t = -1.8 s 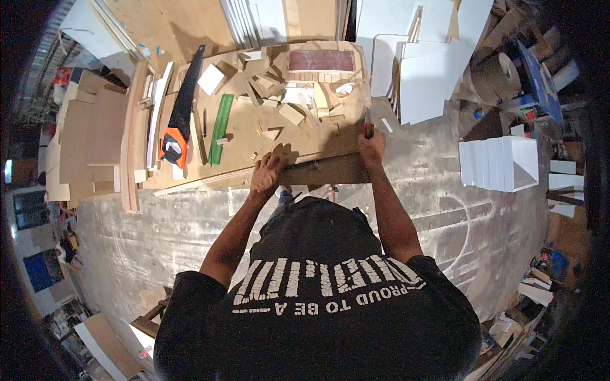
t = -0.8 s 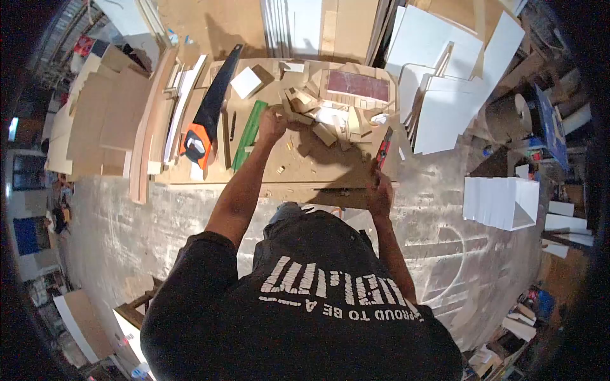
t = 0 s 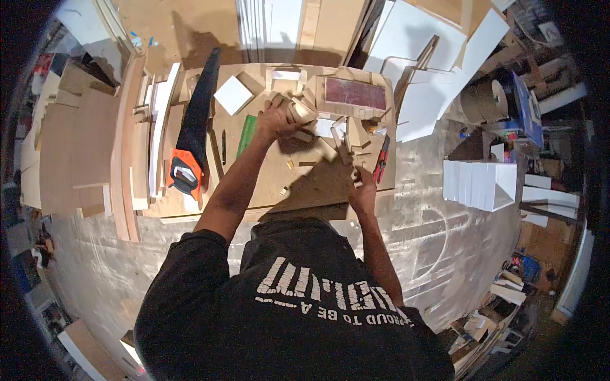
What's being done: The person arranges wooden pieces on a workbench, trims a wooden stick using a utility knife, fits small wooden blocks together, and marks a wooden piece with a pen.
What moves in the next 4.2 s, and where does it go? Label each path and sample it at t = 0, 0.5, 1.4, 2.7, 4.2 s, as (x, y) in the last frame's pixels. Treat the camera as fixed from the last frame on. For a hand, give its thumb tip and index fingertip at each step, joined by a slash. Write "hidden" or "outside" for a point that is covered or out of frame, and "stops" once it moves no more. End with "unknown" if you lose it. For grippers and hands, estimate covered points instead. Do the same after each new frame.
bunch of wooden offcuts: (301, 110) (299, 104) (290, 113) (285, 114) (294, 110)
left hand: (299, 127)/(288, 98) (293, 120)/(286, 99) (265, 121)/(263, 110) (249, 111)/(253, 104) (270, 125)/(260, 110)
right hand: (349, 176)/(356, 165) (313, 118)/(310, 108) (316, 126)/(319, 118) (281, 149)/(278, 137) (314, 135)/(318, 128)

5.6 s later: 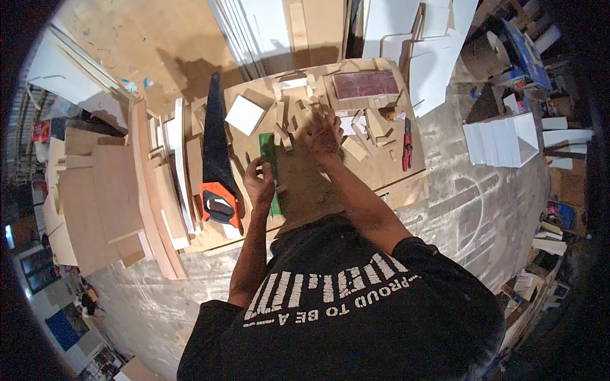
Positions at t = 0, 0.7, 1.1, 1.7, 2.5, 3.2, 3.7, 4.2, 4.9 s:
small wooden block: (260, 172) (262, 172) (275, 165) hidden hidden hidden hidden hidden hidden
left hand: (267, 164)/(262, 159) (269, 166)/(265, 161) (283, 160)/(278, 148) (307, 129)/(293, 97) (311, 177)/(304, 148) (314, 182)/(308, 148) (310, 183)/(296, 148) (309, 190)/(301, 156) (307, 188)/(295, 169)
right hand: (306, 131)/(316, 112) (307, 130)/(319, 106) (324, 134)/(342, 113) (366, 182)/(380, 168) (338, 129)/(336, 105) (325, 176)/(321, 145) (315, 177)/(309, 148) (318, 178)/(314, 151) (328, 183)/(323, 167)

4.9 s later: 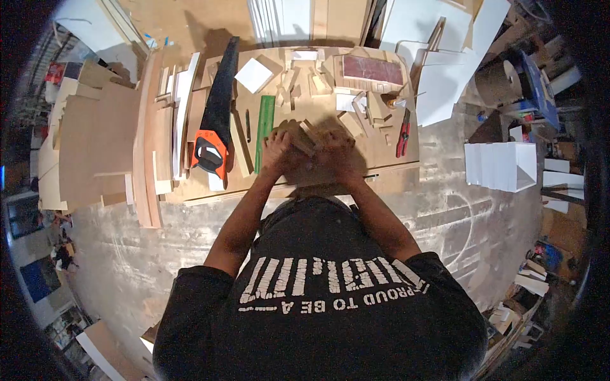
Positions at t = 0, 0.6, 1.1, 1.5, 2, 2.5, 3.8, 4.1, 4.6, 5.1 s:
black pen: (248, 125) (248, 125) (248, 125) (247, 121) (275, 128) (305, 137) (309, 139) (310, 129) (300, 134) (301, 134)
left hand: (299, 153)/(291, 131) (288, 156)/(284, 143) (247, 162)/(245, 149) (252, 138)/(240, 131) (284, 164)/(281, 157) (291, 153)/(287, 146) (290, 153)/(288, 148) (289, 152)/(287, 147) (282, 146)/(281, 138) (281, 148)/(281, 139)
right hand: (320, 149)/(317, 132) (363, 178)/(366, 167) (310, 179)/(311, 173) (259, 143)/(261, 135) (293, 164)/(290, 151) (294, 144)/(296, 141) (296, 148)/(298, 148) (297, 137)/(298, 136) (287, 138)/(292, 138) (286, 139)/(293, 139)

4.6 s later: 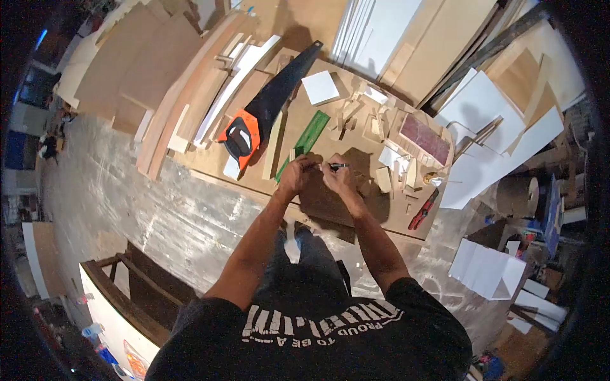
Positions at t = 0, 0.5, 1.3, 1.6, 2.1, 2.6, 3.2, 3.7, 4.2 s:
black pen: (336, 166) (338, 167) (338, 166) (337, 165) (339, 164) (345, 169) (345, 169) (344, 169) (353, 174)
right hand: (324, 164)/(328, 166) (324, 164)/(329, 168) (323, 166)/(328, 168) (323, 165)/(329, 166) (324, 166)/(328, 165) (331, 169)/(336, 170) (330, 172)/(334, 172) (331, 167)/(334, 168) (337, 173)/(341, 172)

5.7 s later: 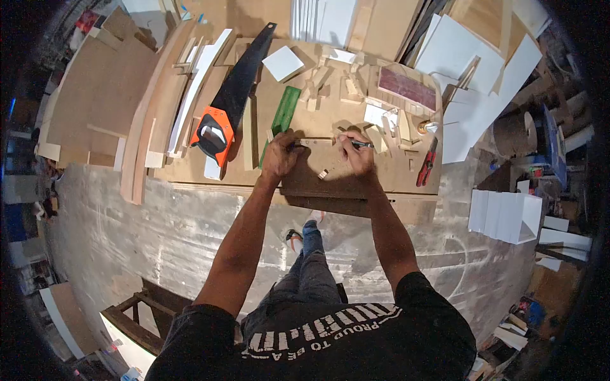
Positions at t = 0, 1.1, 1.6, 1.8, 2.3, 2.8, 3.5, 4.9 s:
black pen: (359, 143) (345, 144) (342, 145) (344, 145) (352, 144) (351, 144) (353, 138) (321, 141)
thin flat wooden strip: (316, 141) (320, 144) (319, 145) (320, 144) (323, 143) (323, 143) (320, 144) (301, 145)
left hand: (302, 149)/(299, 136) (313, 150)/(313, 141) (313, 149)/(314, 141) (311, 150)/(313, 139) (312, 150)/(314, 140) (312, 151)/(314, 141) (304, 151)/(304, 130) (299, 155)/(299, 141)
right hand: (341, 138)/(339, 138) (326, 145)/(328, 146) (324, 146)/(325, 145) (327, 145)/(328, 145) (335, 144)/(335, 143) (333, 145)/(334, 144) (334, 138)/(336, 135) (305, 149)/(310, 147)

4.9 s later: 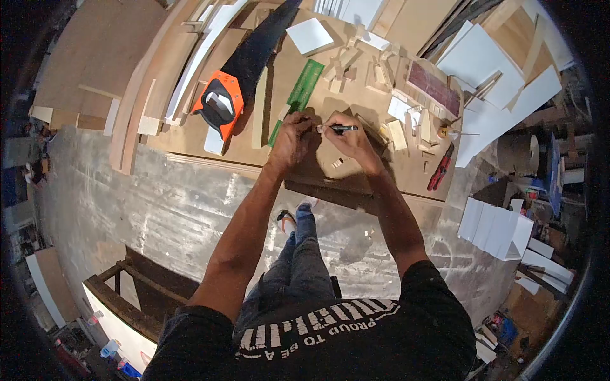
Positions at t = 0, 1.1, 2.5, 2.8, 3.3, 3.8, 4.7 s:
black pen: (343, 128) (350, 127) (359, 133) (358, 130) (360, 131) (373, 129) (366, 133)
thin flat wooden strip: (319, 129) (322, 128) (328, 129) (329, 129) (328, 129) (347, 131) (343, 130)
left hand: (315, 139)/(318, 123) (315, 135)/(319, 121) (315, 137)/(316, 121) (312, 135)/(316, 121) (312, 135)/(318, 123) (335, 140)/(339, 119) (331, 135)/(336, 124)
right hand: (325, 133)/(330, 132) (333, 132)/(337, 129) (341, 133)/(345, 132) (341, 132)/(344, 131) (342, 131)/(344, 132) (354, 130)/(355, 131) (348, 133)/(350, 134)

